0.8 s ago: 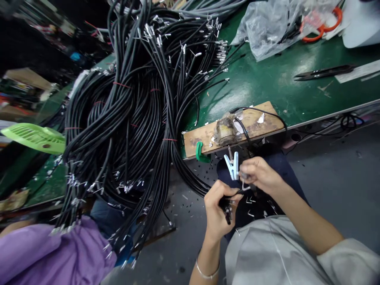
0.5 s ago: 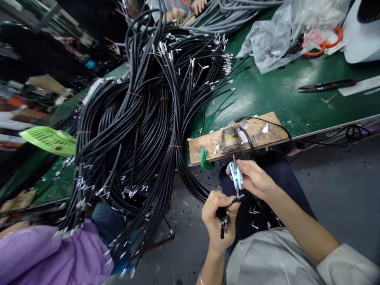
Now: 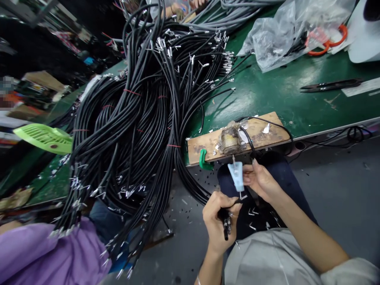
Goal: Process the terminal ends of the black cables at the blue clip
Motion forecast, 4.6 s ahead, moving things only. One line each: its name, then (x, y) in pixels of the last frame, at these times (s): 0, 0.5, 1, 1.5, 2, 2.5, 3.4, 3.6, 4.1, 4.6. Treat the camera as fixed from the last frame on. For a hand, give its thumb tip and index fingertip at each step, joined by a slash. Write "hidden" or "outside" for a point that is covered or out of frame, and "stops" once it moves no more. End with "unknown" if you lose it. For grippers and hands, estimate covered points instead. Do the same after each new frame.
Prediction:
left hand: (238, 203)/(237, 208) (235, 207)/(233, 203) (237, 207)/(238, 205) (236, 200)/(240, 206) (241, 204)/(245, 210) (235, 198)/(241, 210) (239, 199)/(237, 202) (239, 196)/(239, 201) (240, 204)/(242, 207) (239, 201)/(238, 201)
right hand: (252, 160)/(240, 176) (256, 183)/(256, 187) (239, 197)/(240, 205) (244, 192)/(240, 195) (244, 197)/(241, 190) (242, 196)/(246, 199) (239, 165)/(229, 176) (241, 164)/(228, 177) (247, 193)/(247, 191) (242, 190)/(240, 198)

